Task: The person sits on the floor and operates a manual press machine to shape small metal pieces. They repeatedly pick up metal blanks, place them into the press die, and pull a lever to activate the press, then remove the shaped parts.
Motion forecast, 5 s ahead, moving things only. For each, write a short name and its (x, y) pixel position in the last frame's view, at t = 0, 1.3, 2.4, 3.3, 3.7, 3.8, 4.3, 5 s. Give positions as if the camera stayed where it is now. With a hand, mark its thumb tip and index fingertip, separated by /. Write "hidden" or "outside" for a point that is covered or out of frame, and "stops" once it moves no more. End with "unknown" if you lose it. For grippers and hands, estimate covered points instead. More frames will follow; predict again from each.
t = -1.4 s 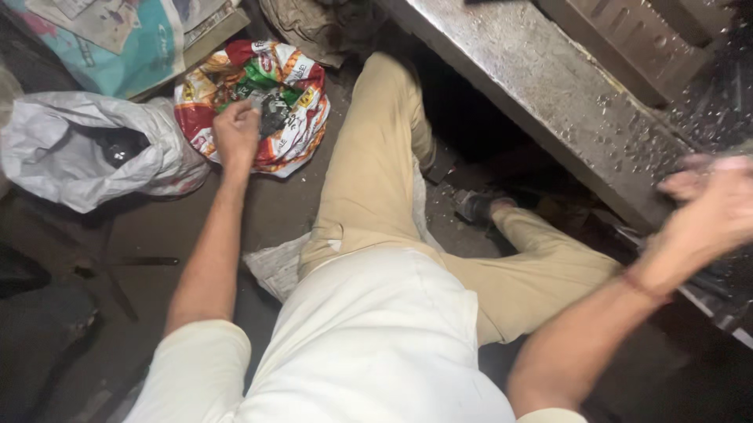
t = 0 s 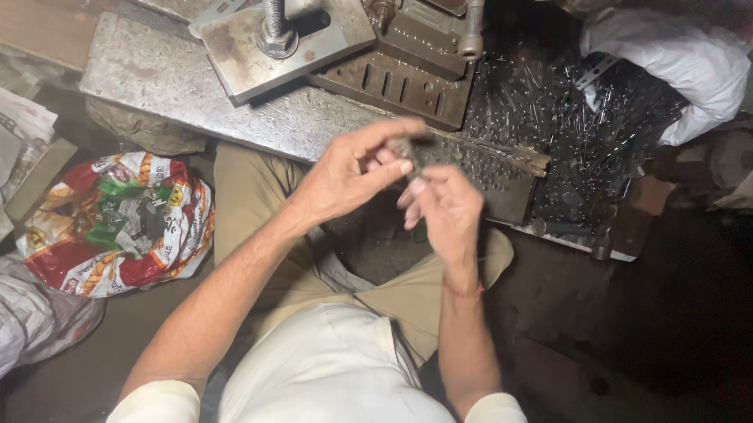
metal strip with holes: (405, 154) (443, 27) (385, 121) hidden hidden hidden hidden hidden
dark metal strip: hidden (396, 138) (396, 138) (396, 138) (396, 138) (396, 138) (414, 149) (395, 154)
left hand: (403, 165)/(414, 127) (366, 122)/(358, 79) (366, 121)/(364, 107) (372, 129)/(366, 91) (375, 132)/(367, 94) (375, 132)/(368, 96) (381, 122)/(382, 105) (378, 138)/(382, 123)
right hand: (424, 175)/(424, 166) (453, 54)/(456, 49) (402, 132)/(413, 119) (451, 28)/(462, 31) (438, 18)/(444, 28) (438, 18)/(445, 28) (398, 143)/(417, 136) (407, 160)/(419, 160)

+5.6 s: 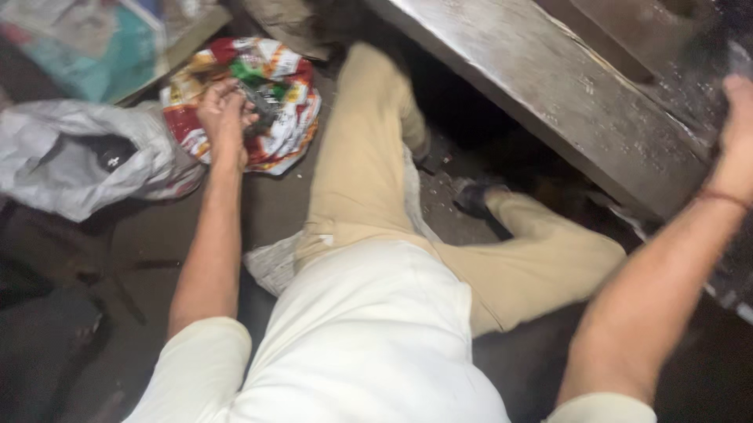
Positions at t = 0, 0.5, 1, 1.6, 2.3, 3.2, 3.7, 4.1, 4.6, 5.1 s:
metal strip with holes: (737, 59) outside (558, 157) (640, 112) outside (608, 52) (676, 15) outside outside hidden
left hand: (241, 90)/(236, 78) (291, 98)/(277, 76) (552, 147)/(553, 141) (594, 97)/(605, 70) (586, 32)/outside (581, 47)/(607, 18) (583, 39)/outside (579, 38)/(602, 6) (581, 33)/(603, 1) (572, 62)/(599, 26)
right hand: (733, 82)/outside outside (543, 183)/(548, 174) (628, 140)/(638, 128) outside (611, 73)/(631, 51) (697, 52)/(709, 54) outside outside (696, 42)/(711, 55)

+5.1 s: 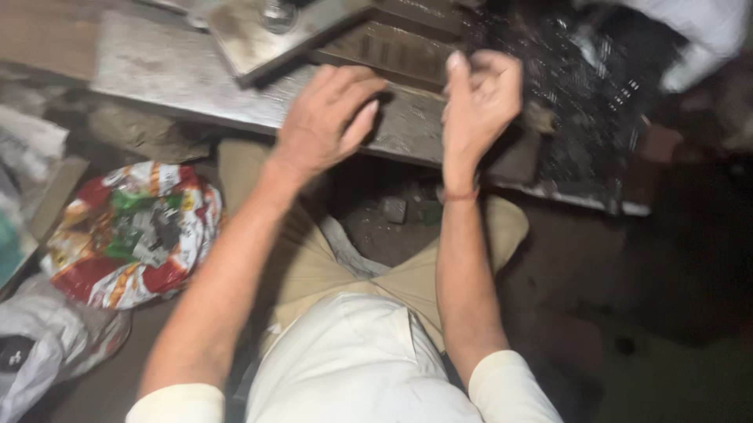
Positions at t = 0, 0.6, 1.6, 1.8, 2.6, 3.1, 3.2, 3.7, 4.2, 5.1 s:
metal strip with holes: hidden hidden (433, 158) (352, 194) (482, 5) (489, 5) outside (395, 42) (395, 42) (428, 9)
left hand: (374, 115)/(377, 85) (378, 163)/(386, 147) (170, 207)/(157, 195) (312, 207)/(302, 169) (352, 81)/(347, 62) (346, 75)/(340, 60) (347, 76)/(341, 61) (346, 75)/(341, 63) (357, 80)/(354, 58) (142, 238)/(97, 205)
right hand: (455, 62)/(470, 67) (517, 85)/(529, 74) (437, 176)/(438, 160) (376, 206)/(374, 191) (480, 24)/outside (495, 32)/outside (490, 18)/outside (472, 60)/(479, 50) (442, 102)/(445, 89) (458, 30)/(477, 27)

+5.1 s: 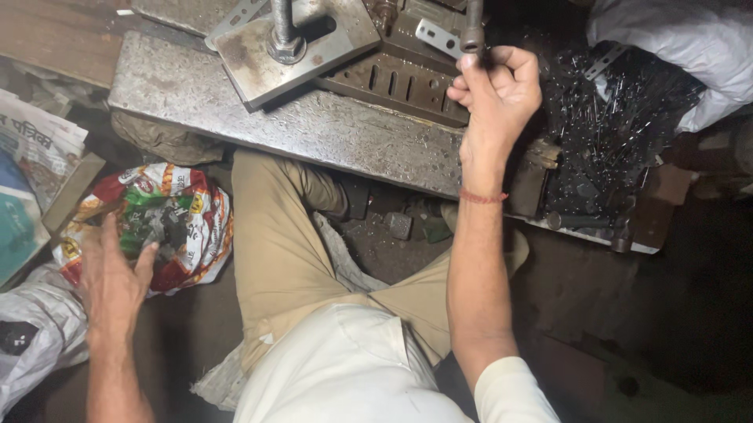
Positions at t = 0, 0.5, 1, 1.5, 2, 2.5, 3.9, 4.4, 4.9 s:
metal strip with holes: (440, 39) (423, 4) hidden hidden hidden hidden hidden hidden hidden
metal strip with holes: hidden hidden hidden hidden (516, 100) (458, 160) (522, 30) (499, 32) (476, 33)
left hand: (155, 243)/(114, 209) (260, 207)/(243, 172) (258, 214)/(242, 179) (302, 231)/(305, 215) (340, 254)/(347, 239) (419, 193)/(418, 157) (375, 104)/(367, 92) (373, 106)/(365, 93) (372, 110)/(365, 95)
right hand: (470, 55)/(489, 52) (457, 17)/(467, 24) (449, 12)/(476, 20) (520, 124)/(533, 119) (518, 122)/(522, 121) (472, 179)/(471, 175) (519, 36)/(532, 14) (528, 29)/(531, 13) (484, 69)/(490, 63)

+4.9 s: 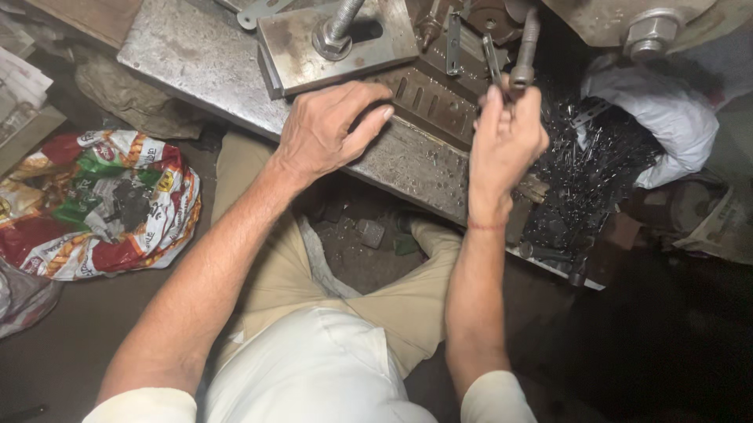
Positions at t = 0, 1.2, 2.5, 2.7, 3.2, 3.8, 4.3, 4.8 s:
metal strip with holes: (492, 60) (469, 72) hidden hidden hidden hidden hidden hidden
dark metal strip: (453, 45) (453, 45) (453, 45) (420, 98) (397, 113) (84, 251) hidden hidden
metal strip with holes: hidden hidden hidden hidden hidden hidden (371, 246) (418, 205)
left hand: (388, 113)/(383, 97) (397, 136)/(400, 90) (397, 134)/(416, 104) (400, 133)/(407, 124) (367, 130)/(388, 128) (80, 239)/(61, 225) (325, 242)/(328, 218) (433, 218)/(444, 178)
right hand: (493, 95)/(499, 90) (489, 98)/(498, 101) (464, 135)/(488, 135) (513, 188)/(527, 184) (521, 127)/(531, 116) (487, 227)/(489, 227) (383, 261)/(384, 255) (434, 225)/(439, 220)

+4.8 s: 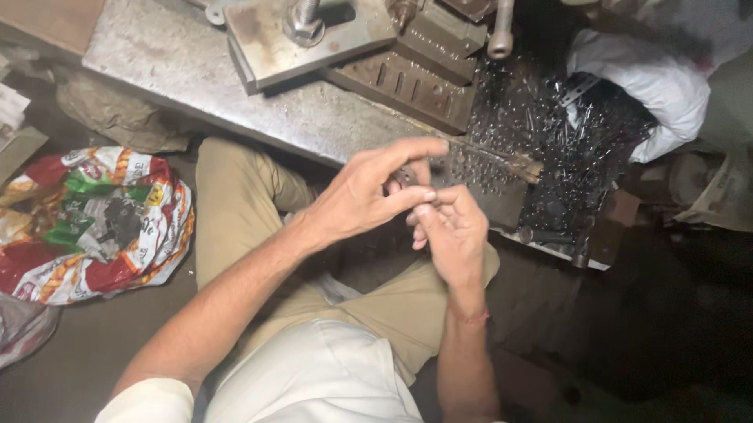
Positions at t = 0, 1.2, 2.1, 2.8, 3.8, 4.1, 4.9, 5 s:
metal strip with holes: (407, 180) (463, 60) (465, 46) (457, 22) hidden hidden hidden hidden
dark metal strip: hidden (404, 91) (404, 91) (404, 91) (404, 91) (402, 102) (377, 103) (355, 115)
left hand: (422, 189)/(431, 147) (399, 112)/(408, 72) (403, 114)/(404, 72) (402, 114)/(405, 75) (402, 126)/(416, 106) (405, 124)/(414, 105) (376, 118)/(378, 97) (351, 127)/(352, 108)
right hand: (425, 202)/(430, 197) (481, 83)/(482, 66) (487, 65)/(501, 62) (481, 30)/(489, 37) (516, 161)/(528, 156) (516, 132)/(527, 129) (508, 125)/(508, 131) (509, 129)/(509, 133)

